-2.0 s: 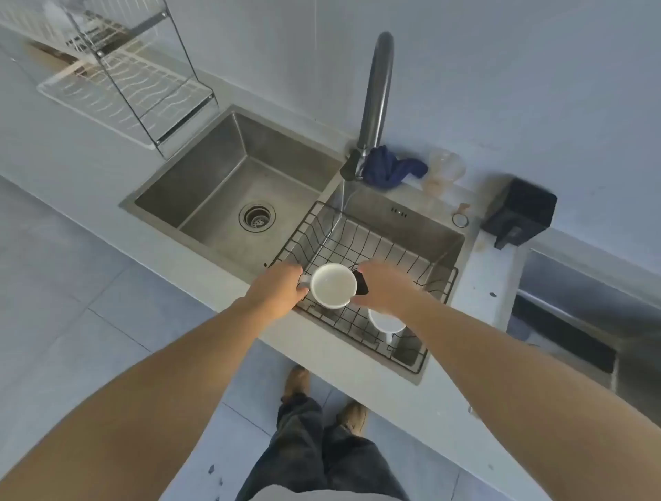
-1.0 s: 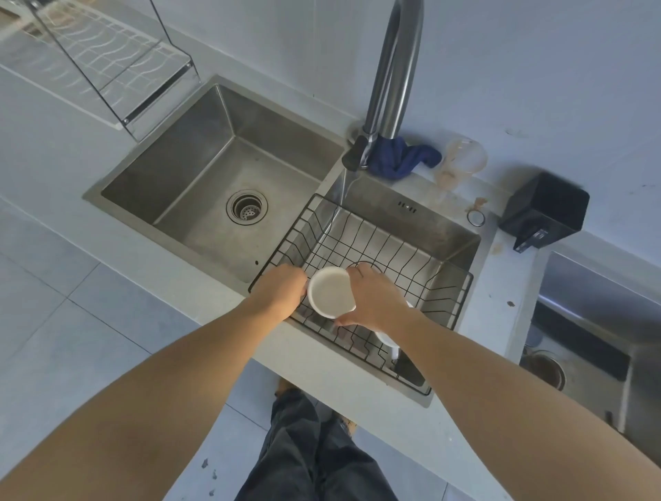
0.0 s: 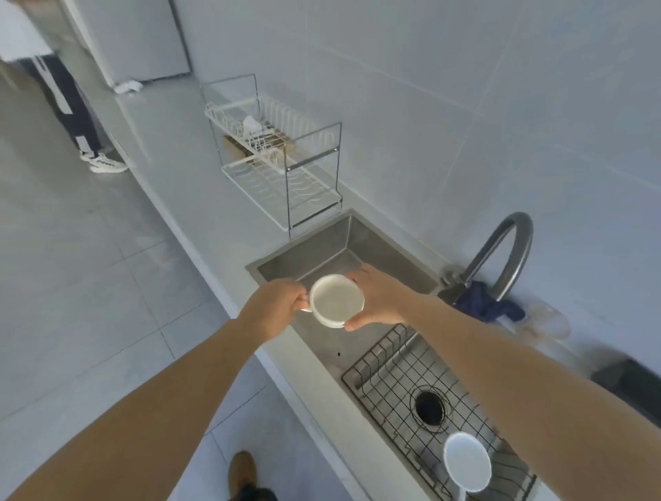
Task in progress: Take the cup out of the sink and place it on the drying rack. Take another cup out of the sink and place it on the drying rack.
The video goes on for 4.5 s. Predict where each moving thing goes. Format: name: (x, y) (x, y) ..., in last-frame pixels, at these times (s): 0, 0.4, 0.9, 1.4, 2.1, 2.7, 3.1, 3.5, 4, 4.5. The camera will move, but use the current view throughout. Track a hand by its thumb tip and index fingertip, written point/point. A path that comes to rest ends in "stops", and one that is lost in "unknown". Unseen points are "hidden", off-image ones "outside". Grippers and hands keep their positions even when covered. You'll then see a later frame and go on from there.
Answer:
wide cream-white cup: (336, 301) (232, 236) (208, 192) (234, 175) (255, 167) stops
left hand: (302, 300)/(296, 305) (199, 235)/(198, 240) (183, 190)/(181, 195) (212, 170)/(212, 173) (235, 163)/(236, 165) (231, 162)/(230, 161) (224, 184)/(230, 174) (242, 239)/(264, 217) (294, 360)/(328, 324) (421, 429)/(434, 393)
right hand: (345, 332)/(338, 283) (234, 258)/(236, 223) (207, 204)/(212, 181) (230, 185)/(245, 164) (254, 175)/(264, 159) (254, 177)/(273, 164) (243, 191)/(269, 181) (257, 264)/(292, 261) (314, 397)/(367, 400) (454, 476)/(506, 475)

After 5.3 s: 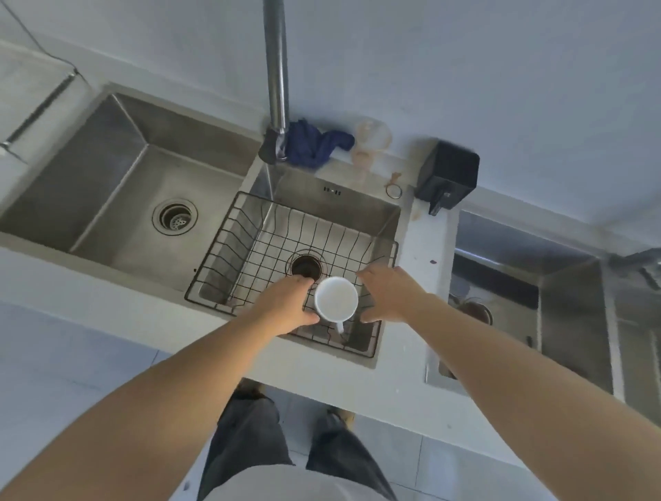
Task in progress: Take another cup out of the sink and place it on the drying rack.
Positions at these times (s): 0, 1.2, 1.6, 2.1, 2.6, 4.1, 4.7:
narrow white mug: (336, 300) (294, 259) (130, 239) outside outside outside outside
left hand: (319, 319)/(311, 280) (287, 296)/(281, 250) (123, 289)/(102, 239) outside outside outside outside
right hand: (359, 318)/(359, 273) (317, 288)/(303, 245) (176, 273)/(138, 221) outside outside outside/(3, 78) outside

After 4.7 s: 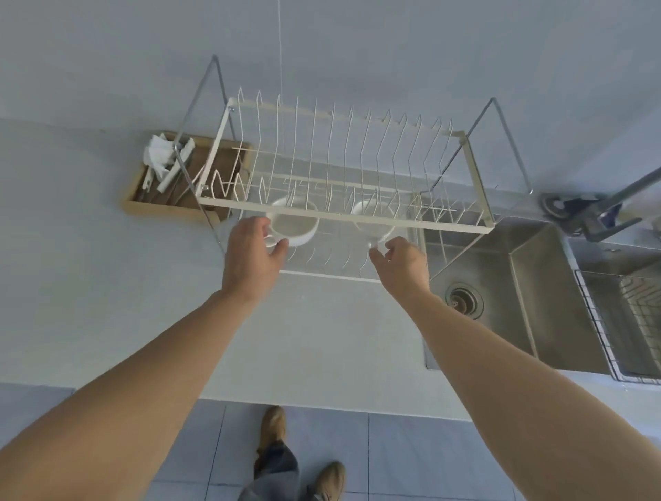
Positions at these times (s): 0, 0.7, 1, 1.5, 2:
wide cream-white cup: (292, 221) (299, 219) (313, 213) stops
left hand: (283, 243)/(269, 232) (287, 238)/(280, 245) (311, 238)/(302, 247) (322, 238)/(313, 247) (311, 243)/(304, 257)
right hand: (374, 248)/(388, 249) (373, 248)/(380, 260) (375, 248)/(380, 260) (374, 248)/(379, 262) (371, 248)/(375, 263)

